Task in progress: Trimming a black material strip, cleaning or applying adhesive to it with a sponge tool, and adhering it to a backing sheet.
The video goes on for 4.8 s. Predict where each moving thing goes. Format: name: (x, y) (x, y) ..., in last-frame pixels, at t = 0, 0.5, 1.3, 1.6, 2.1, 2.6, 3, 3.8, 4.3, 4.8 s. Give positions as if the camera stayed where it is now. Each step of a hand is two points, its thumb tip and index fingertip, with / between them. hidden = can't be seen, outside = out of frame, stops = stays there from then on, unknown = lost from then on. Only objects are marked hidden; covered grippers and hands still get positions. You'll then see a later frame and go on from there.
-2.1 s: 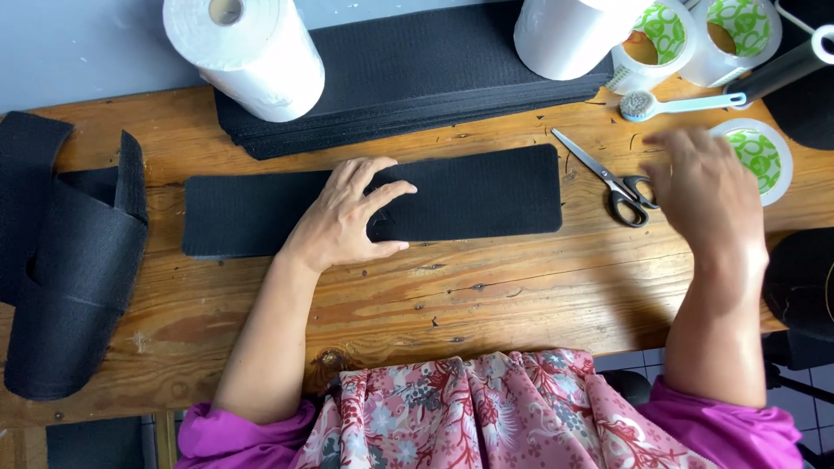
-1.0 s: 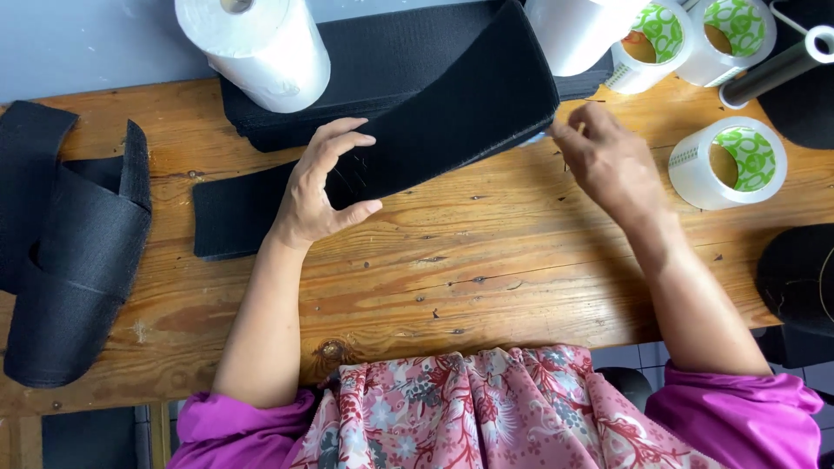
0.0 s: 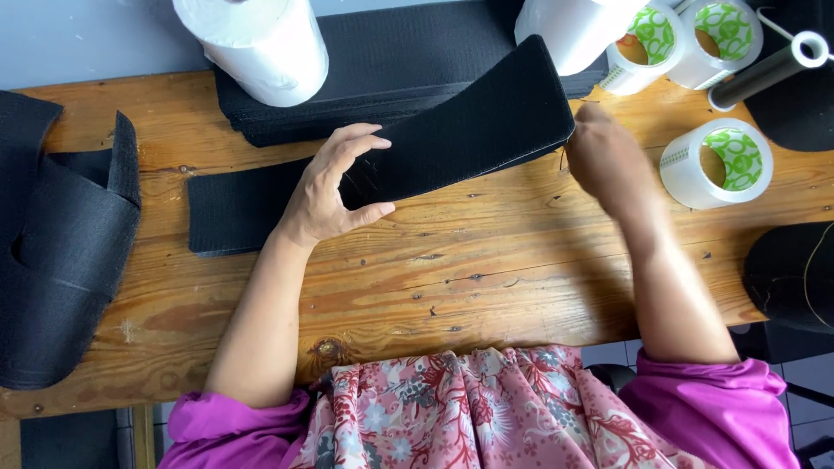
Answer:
black strip with cut-out logo: (383, 165) (387, 168) (385, 167) (387, 168) (387, 169) (389, 171) (387, 170) (393, 174) (396, 181) (382, 197)
light blue handled brush: hidden hidden (581, 132) (584, 150) (610, 141) (636, 131) (603, 172) (454, 263) (440, 303) (533, 165)
left hand: (397, 206)/(388, 141) (397, 209)/(389, 149) (401, 206)/(390, 141) (398, 205)/(390, 147) (398, 206)/(389, 147) (400, 207)/(393, 148) (400, 205)/(393, 148) (410, 209)/(400, 146) (414, 217)/(406, 153) (415, 235)/(412, 165)
right hand: (569, 145)/(571, 146) (582, 115)/(573, 96) (579, 137)/(567, 129) (579, 161)/(600, 166) (576, 151)/(559, 137) (642, 156)/(651, 116) (623, 186)/(602, 167) (454, 270)/(443, 262) (441, 298)/(413, 293) (529, 172)/(519, 145)

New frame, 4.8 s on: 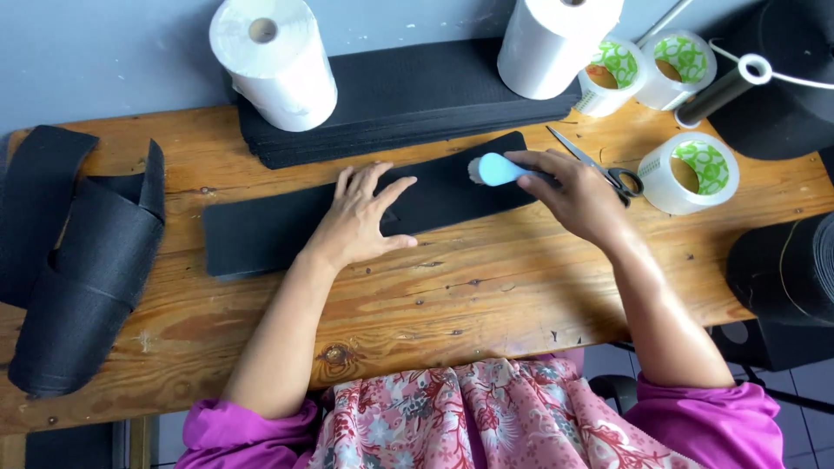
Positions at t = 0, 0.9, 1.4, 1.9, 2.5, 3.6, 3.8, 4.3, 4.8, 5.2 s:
light blue handled brush: (519, 172) (489, 171) (532, 147) (498, 176) (545, 190) (490, 185) (525, 160) (492, 193) (499, 177) (480, 192)
left hand: (417, 244)/(412, 181) (418, 244)/(416, 189) (412, 249)/(413, 193) (408, 251)/(413, 192) (404, 249)/(411, 191) (405, 249)/(412, 191) (404, 251)/(413, 193) stops
right hand: (516, 180)/(506, 157) (491, 181)/(484, 170) (531, 161)/(523, 144) (489, 182)/(501, 163) (543, 195)/(556, 190) (483, 192)/(496, 184) (519, 169)/(535, 162) (491, 194)/(505, 189) (497, 182)/(512, 184) (474, 198)/(488, 193)

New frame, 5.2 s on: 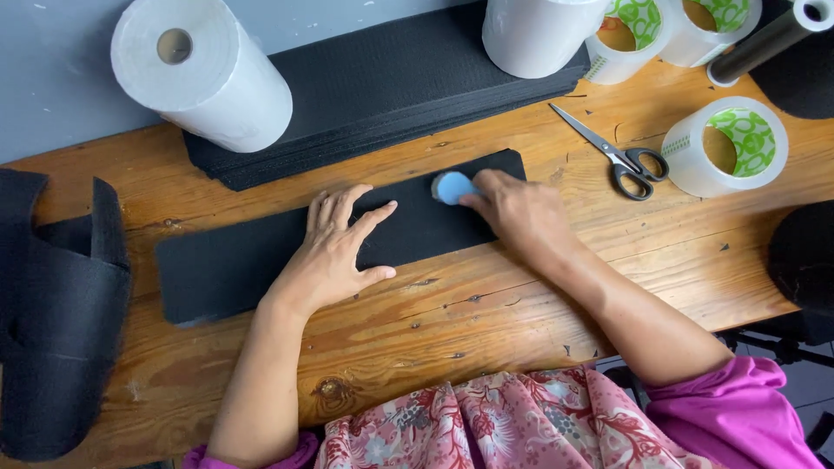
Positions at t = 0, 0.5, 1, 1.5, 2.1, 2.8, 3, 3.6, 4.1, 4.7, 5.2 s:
light blue handled brush: (472, 190) (527, 210) (547, 207) (511, 161) (485, 160) (465, 167) (441, 189) (453, 161) (460, 156) (484, 183) (551, 146)
left hand: (387, 274)/(394, 209) (386, 271)/(393, 204) (389, 272)/(396, 202) (389, 273)/(395, 206) (393, 271)/(399, 206) (398, 272)/(393, 185) (398, 274)/(385, 175) (401, 276)/(382, 172) (401, 277)/(384, 174) (399, 278)/(410, 216) (395, 277)/(411, 219)
right hand: (465, 199)/(482, 191) (526, 222)/(527, 210) (545, 215)/(548, 202) (503, 168)/(521, 160) (478, 173)/(493, 159) (463, 181)/(472, 170) (441, 204)/(439, 188) (453, 176)/(448, 155) (465, 171)/(458, 150) (485, 186)/(487, 176) (552, 153)/(549, 139)

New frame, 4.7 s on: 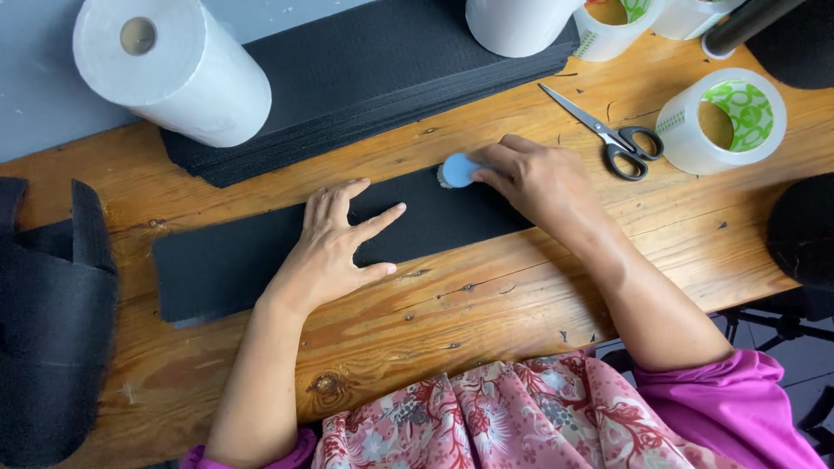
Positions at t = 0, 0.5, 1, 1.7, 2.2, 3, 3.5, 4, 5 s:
black strip with cut-out logo: (356, 234) (356, 234) (356, 234) (356, 234) (356, 234) (356, 234) (356, 234) (356, 234) (369, 222)
light blue handled brush: (474, 169) (541, 128) (535, 184) (498, 144) (526, 116) (535, 112) (524, 123) (455, 169) (454, 163)
left hand: (391, 271)/(400, 206) (388, 270)/(401, 210) (374, 261)/(386, 199) (376, 261)/(387, 202) (378, 262)/(386, 199) (383, 260)/(387, 197) (386, 258)/(393, 197) (385, 258)/(391, 201) (414, 257)/(417, 192)
right hand: (474, 172)/(477, 162) (542, 135)/(539, 121) (542, 182)/(543, 178) (492, 145)/(501, 132) (509, 158)/(533, 144) (513, 145)/(534, 136) (514, 148)/(532, 139) (458, 174)/(470, 169) (457, 165)/(468, 157)

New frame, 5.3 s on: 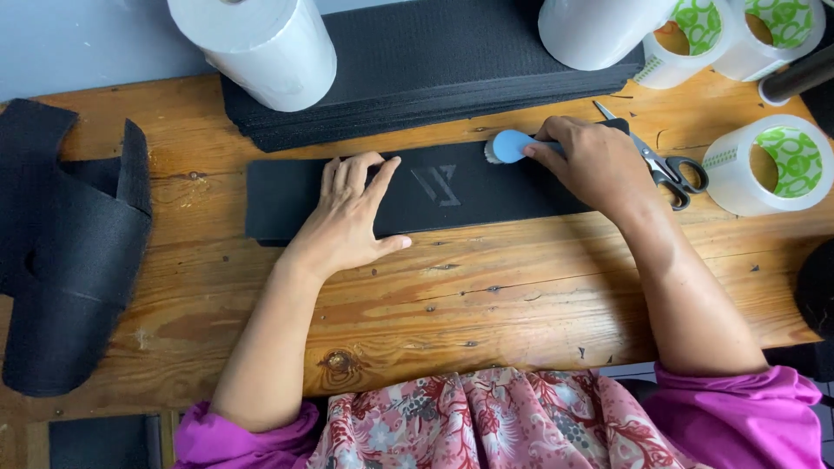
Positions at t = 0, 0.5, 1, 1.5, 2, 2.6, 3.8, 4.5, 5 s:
light blue handled brush: (528, 147) (495, 142) (516, 135) (515, 137) (504, 145) (457, 239) (492, 170) (491, 185) (494, 192)
left hand: (403, 244)/(399, 160) (408, 240)/(406, 164) (408, 241)/(405, 165) (407, 242)/(405, 163) (409, 241)/(407, 163) (410, 242)/(406, 165) (400, 233)/(399, 183) (369, 194)/(359, 196) (357, 219)/(352, 226)
right hand: (533, 149)/(545, 143) (497, 149)/(510, 143) (516, 146)/(528, 135) (517, 145)/(528, 134) (503, 155)/(518, 145) (453, 238)/(458, 233) (483, 242)/(501, 169) (504, 211)/(506, 175) (489, 220)/(501, 183)

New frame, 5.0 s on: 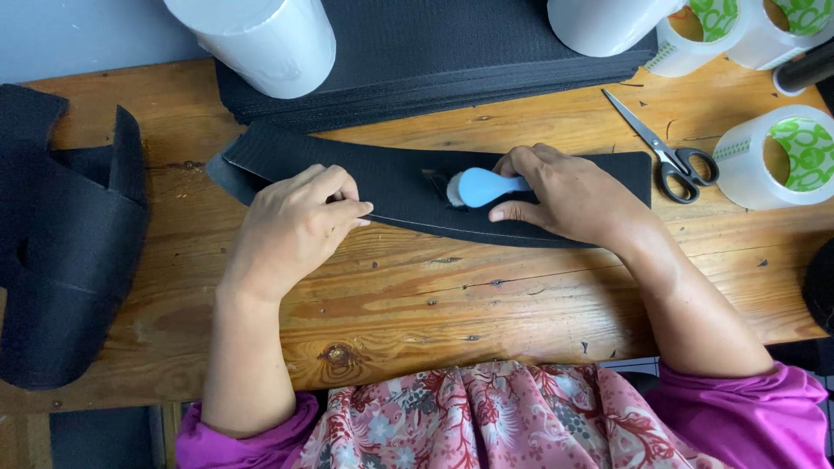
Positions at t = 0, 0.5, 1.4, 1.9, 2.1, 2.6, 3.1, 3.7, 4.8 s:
black strip with cut-out logo: (438, 188) (450, 181) (446, 186) (442, 202) (443, 200) (443, 201) (419, 176) (421, 185) (368, 158)
light blue handled brush: (499, 185) (503, 150) (487, 155) (609, 106) (610, 111) (612, 115) (618, 120) stops
left hand: (358, 212)/(353, 219) (370, 259)/(374, 229) (401, 259)/(403, 180) (396, 256)/(394, 191) (395, 253)/(408, 168) (398, 252)/(410, 176) (379, 240)/(376, 164) (388, 247)/(386, 177) (339, 222)/(337, 160)
right hand: (493, 213)/(506, 175) (497, 192)/(515, 144) (489, 171)/(498, 155) (614, 126)/(631, 109) (613, 125)/(629, 115) (612, 129)/(627, 106) (523, 232)/(499, 146) (520, 223)/(516, 160) (544, 179)/(566, 160)

